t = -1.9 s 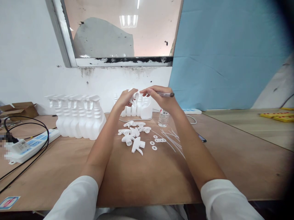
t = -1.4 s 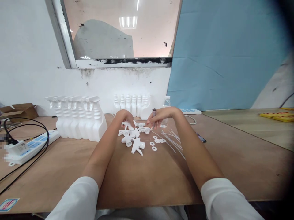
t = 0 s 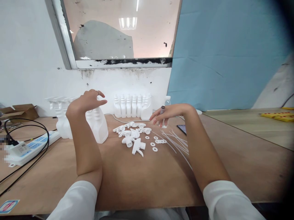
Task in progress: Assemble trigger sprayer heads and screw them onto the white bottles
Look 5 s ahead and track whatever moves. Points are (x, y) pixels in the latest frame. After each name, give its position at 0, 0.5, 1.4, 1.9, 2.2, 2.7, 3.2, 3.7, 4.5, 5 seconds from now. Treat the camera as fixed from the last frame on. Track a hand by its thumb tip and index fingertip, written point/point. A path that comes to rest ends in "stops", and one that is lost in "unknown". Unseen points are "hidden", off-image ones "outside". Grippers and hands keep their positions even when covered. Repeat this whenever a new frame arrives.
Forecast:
clear-handled screwdriver: (162, 110) (162, 109) (163, 94) (185, 83) (179, 82) (177, 86) (166, 91) (173, 87) (149, 88) (169, 86)
white plastic bottle: (101, 126) (104, 126) (151, 121) (148, 109) (142, 101) (142, 100) (136, 104) (138, 112) (122, 111) (131, 104)
white trigger sprayer head: (98, 101) (101, 102) (149, 82) (177, 65) (173, 66) (169, 66) (155, 79) (161, 74) (174, 100) (170, 65)
left hand: (105, 101)/(104, 98) (101, 100)/(105, 98) (145, 82)/(143, 69) (150, 112)/(148, 103) (143, 107)/(140, 96) (142, 109)/(138, 102) (136, 110)/(134, 103) (135, 116)/(139, 108) (121, 97)/(129, 111) (130, 96)/(135, 97)
right hand: (153, 123)/(151, 122) (151, 120)/(150, 121) (142, 89)/(145, 92) (170, 70)/(166, 76) (162, 73)/(168, 80) (158, 79)/(164, 79) (148, 91)/(153, 81) (156, 88)/(157, 82) (167, 98)/(158, 92) (159, 78)/(152, 80)

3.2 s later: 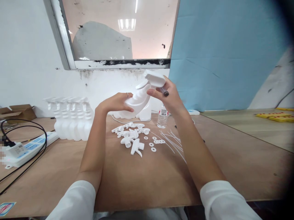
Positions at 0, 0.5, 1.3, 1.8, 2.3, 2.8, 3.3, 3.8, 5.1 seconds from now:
clear-handled screwdriver: (163, 92) (171, 88) (147, 89) (167, 87) (173, 87) (180, 88) (224, 77) (229, 76) (163, 91)
white plastic bottle: (134, 105) (136, 113) (119, 112) (129, 105) (135, 103) (138, 104) (131, 103) (133, 110) (133, 113)
white trigger sprayer head: (153, 80) (158, 76) (173, 101) (168, 67) (166, 70) (172, 68) (247, 39) (247, 39) (140, 88)
thin white dip tube: hidden hidden hidden hidden hidden hidden (183, 77) (184, 85) (153, 97)
left hand: (134, 110)/(132, 104) (133, 117)/(138, 109) (120, 98)/(128, 111) (128, 97)/(134, 98) (137, 104)/(136, 95) (138, 107)/(138, 98) (131, 105)/(130, 99) (131, 113)/(129, 108) (146, 86)/(144, 91)
right hand: (146, 92)/(150, 82) (154, 89)/(155, 83) (164, 98)/(155, 93) (157, 80)/(150, 81) (159, 78)/(157, 80) (164, 76)/(163, 78) (224, 54)/(220, 56) (224, 53)/(219, 59) (142, 92)/(147, 98)

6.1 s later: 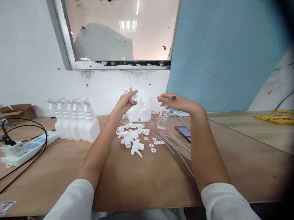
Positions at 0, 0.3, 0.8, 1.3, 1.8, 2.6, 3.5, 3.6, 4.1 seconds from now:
clear-handled screwdriver: (170, 98) (166, 94) (158, 101) (154, 104) (160, 99) (153, 103) (161, 100) stops
white trigger sprayer head: (133, 97) (137, 103) (137, 101) (132, 96) (133, 94) (130, 93) (132, 94) (132, 94) (134, 96)
left hand: (138, 92)/(134, 94) (142, 100)/(141, 101) (142, 100)/(141, 100) (138, 95)/(136, 95) (139, 92)/(134, 92) (136, 89)/(132, 91) (137, 90)/(133, 92) (138, 91)/(134, 92) (141, 94)/(136, 94)
right hand: (157, 98)/(158, 103) (156, 86)/(150, 102) (145, 102)/(146, 103) (143, 104)/(141, 104) (145, 100)/(146, 101) (142, 99)/(141, 100) (143, 99)/(144, 100) (144, 99)/(145, 100) (146, 100)/(145, 102)

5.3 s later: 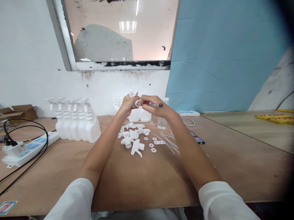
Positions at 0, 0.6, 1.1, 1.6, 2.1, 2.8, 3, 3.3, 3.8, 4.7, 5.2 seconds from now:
clear-handled screwdriver: (154, 105) (157, 104) (159, 101) (159, 101) (148, 108) (157, 105) (156, 106) (154, 106) (148, 110) stops
white trigger sprayer head: (136, 100) (135, 99) (134, 99) (134, 98) (134, 98) (133, 97) (134, 97) (132, 96) (130, 96) (128, 96) (129, 99)
right hand: (145, 106)/(143, 108) (144, 105)/(140, 109) (145, 104)/(140, 107) (143, 103)/(139, 106) (138, 104)/(133, 106) (144, 104)/(141, 108) (144, 105)/(140, 110) (142, 105)/(138, 110) (138, 107)/(133, 110) (135, 105)/(129, 107) (137, 105)/(130, 104)

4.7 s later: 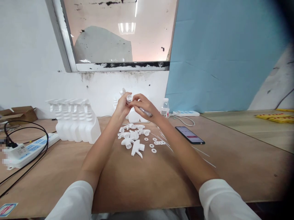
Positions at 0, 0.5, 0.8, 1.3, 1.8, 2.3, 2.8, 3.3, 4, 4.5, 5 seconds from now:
clear-handled screwdriver: (145, 112) (146, 111) (151, 113) (153, 115) (156, 114) (158, 112) (155, 101) (163, 91) (158, 97) (155, 96) (157, 95)
white trigger sprayer head: (128, 97) (128, 100) (131, 110) (128, 127) (130, 128) (130, 128) hidden hidden hidden hidden hidden
white plastic bottle: (92, 128) (92, 128) (92, 128) (92, 128) (92, 128) (97, 126) (140, 125) (141, 118) (136, 114) (132, 116) (135, 116)
white trigger sprayer head: (84, 103) (84, 103) (84, 103) (84, 103) (90, 102) (96, 102) (141, 92) (154, 84) (149, 88) (144, 88) (148, 87)
left hand: (132, 93)/(129, 96) (134, 97)/(131, 99) (134, 111)/(131, 108) (131, 127)/(131, 120) (105, 101)/(100, 96) (94, 100)/(99, 99) (136, 89)/(135, 89) (150, 109)/(143, 88) (139, 123)/(142, 108) (133, 122)/(140, 110) (136, 124)/(147, 108)
right hand: (135, 106)/(129, 107) (136, 106)/(129, 105) (143, 120)/(141, 123) (147, 127)/(145, 126) (149, 126)/(147, 123) (149, 124)/(146, 121) (140, 104)/(142, 103) (147, 89)/(153, 91) (144, 97)/(150, 96) (144, 98)/(148, 95) (145, 98)/(148, 93)

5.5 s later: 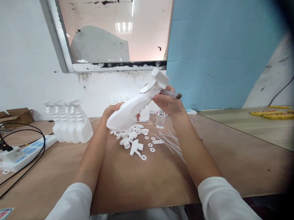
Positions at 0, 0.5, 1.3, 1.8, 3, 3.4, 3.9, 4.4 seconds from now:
clear-handled screwdriver: (170, 94) (225, 81) (186, 85) (177, 87) (147, 107) (151, 104) (158, 105) (155, 100)
white plastic bottle: (127, 113) (124, 106) (122, 111) (122, 111) (120, 107) stops
white trigger sprayer head: (158, 81) (218, 52) (170, 74) (162, 76) (138, 101) (135, 102) (133, 105) hidden
thin white dip tube: hidden (159, 84) (162, 97) (164, 95) hidden (143, 106) (154, 111) hidden
left hand: (121, 110)/(138, 109) (126, 103)/(121, 100) (126, 117)/(119, 111) (125, 119)/(123, 120) (143, 97)/(139, 101) (138, 98)/(135, 99) (134, 99)/(133, 101) unknown
right hand: (153, 89)/(147, 87) (197, 70)/(200, 60) (166, 81)/(166, 74) (160, 84)/(161, 80) (141, 104)/(142, 104) (142, 106)/(144, 106) (154, 107)/(155, 109) (137, 101)/(139, 101)

